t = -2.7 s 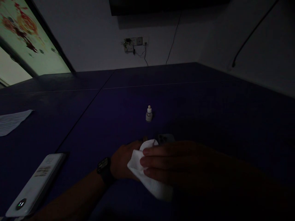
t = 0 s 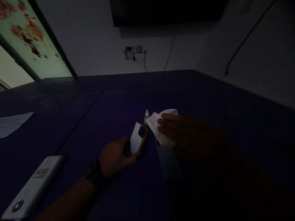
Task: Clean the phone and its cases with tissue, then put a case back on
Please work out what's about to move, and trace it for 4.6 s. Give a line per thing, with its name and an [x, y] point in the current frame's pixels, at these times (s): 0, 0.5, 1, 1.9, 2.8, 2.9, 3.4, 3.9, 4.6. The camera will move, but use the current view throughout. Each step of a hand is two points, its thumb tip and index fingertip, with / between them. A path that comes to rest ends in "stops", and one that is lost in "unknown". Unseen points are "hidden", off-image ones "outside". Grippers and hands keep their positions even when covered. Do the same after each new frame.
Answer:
white tissue: [162, 127] [178, 130] [182, 137] [174, 141] [176, 133] [178, 132] [182, 130] [186, 127] [188, 128]
white phone case with gold rim: [137, 139] [130, 144] [129, 145] [126, 148] stops
blue smartphone: [169, 160] [169, 160] [169, 160] [169, 160] [169, 160] [169, 160] [167, 158] [165, 147] [166, 154]
left hand: [139, 153]/[130, 146] [137, 151]/[121, 152] unknown
right hand: [171, 139]/[156, 130] [189, 135]/[174, 130] [185, 137]/[176, 135] [174, 141]/[172, 140] [179, 131]/[177, 134] [181, 130]/[177, 132] [185, 128]/[181, 129] [189, 124]/[185, 126] [190, 124]/[189, 127]

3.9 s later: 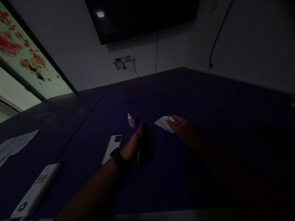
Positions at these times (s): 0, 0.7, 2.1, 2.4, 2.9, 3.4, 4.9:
white tissue: [165, 123] [167, 124] [157, 135] [150, 135] [142, 139] [146, 138] [148, 137]
blue smartphone: [144, 144] [146, 150] [147, 153] [147, 153] [147, 154] [148, 154] hidden
left hand: [143, 132]/[149, 128] [138, 136]/[154, 139] [140, 137]/[152, 139] [139, 136]/[152, 138] [139, 137]/[144, 140] [141, 137]/[148, 137] unknown
right hand: [167, 121]/[166, 122] [167, 121]/[168, 124] [155, 135]/[157, 132] [155, 142]/[150, 137] [147, 166]/[140, 139] [148, 160]/[141, 137] [148, 161]/[143, 136]

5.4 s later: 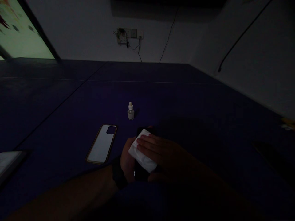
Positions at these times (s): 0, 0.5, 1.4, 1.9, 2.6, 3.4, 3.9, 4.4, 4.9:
white tissue: [142, 151] [154, 143] [147, 162] [150, 158] [151, 154] [152, 163] [138, 169] [148, 155] [142, 173]
right hand: [150, 181]/[140, 145] [154, 169]/[146, 143] [155, 178]/[148, 167] [152, 173]/[151, 173] [152, 170]/[150, 169] [150, 171]/[151, 174] [146, 175]/[142, 175] [149, 170]/[142, 169] [146, 179]/[137, 183]

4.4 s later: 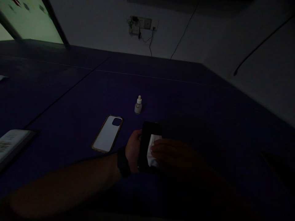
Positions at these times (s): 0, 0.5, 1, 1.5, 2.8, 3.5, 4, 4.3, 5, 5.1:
white tissue: [153, 150] [146, 166] [152, 160] [158, 165] [159, 158] [165, 139] [165, 150] [164, 149] [164, 146] [164, 144]
right hand: [153, 165]/[146, 163] [150, 173]/[140, 175] [156, 170]/[149, 171] [156, 175]/[153, 179] [160, 163]/[154, 164] [168, 145]/[161, 140] [167, 160]/[163, 161] [165, 156]/[161, 158] [166, 146]/[159, 148] [166, 145]/[159, 146]

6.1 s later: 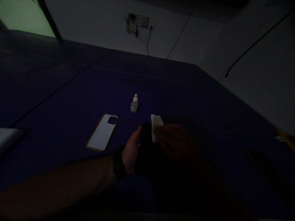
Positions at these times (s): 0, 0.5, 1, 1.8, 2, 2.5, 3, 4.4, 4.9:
white tissue: [157, 127] [158, 124] [152, 129] [150, 131] [144, 140] [155, 133] [154, 138] [148, 155] [171, 139]
blue smartphone: [147, 149] [148, 149] [148, 148] [147, 147] [146, 146] [145, 144] [144, 142] [144, 141] [147, 145]
left hand: [143, 126]/[162, 134] [143, 125]/[159, 129] [143, 127]/[157, 129] [142, 129]/[147, 134] [143, 128]/[149, 135] [143, 125]/[154, 130] [141, 124]/[152, 132] [138, 123]/[153, 131] [146, 125]/[153, 136]
right hand: [161, 138]/[152, 130] [160, 142]/[153, 128] [150, 152]/[145, 132] [148, 158]/[143, 139] [148, 166]/[141, 149] [156, 151]/[150, 145] [159, 153]/[150, 146] [150, 166]/[142, 162] [179, 150]/[177, 146]

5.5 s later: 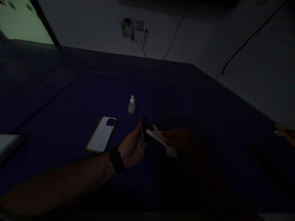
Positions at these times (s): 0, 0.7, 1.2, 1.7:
white tissue: [161, 140] [189, 158] [185, 153] [184, 137]
blue smartphone: [143, 138] [163, 136] [162, 148] [156, 149]
left hand: [143, 123]/[152, 132] [150, 126]/[159, 135] [165, 164]/[163, 127] [167, 173]/[161, 137]
right hand: [167, 150]/[163, 144] [160, 155]/[172, 130] [164, 178]/[164, 129] [183, 141]/[186, 138]

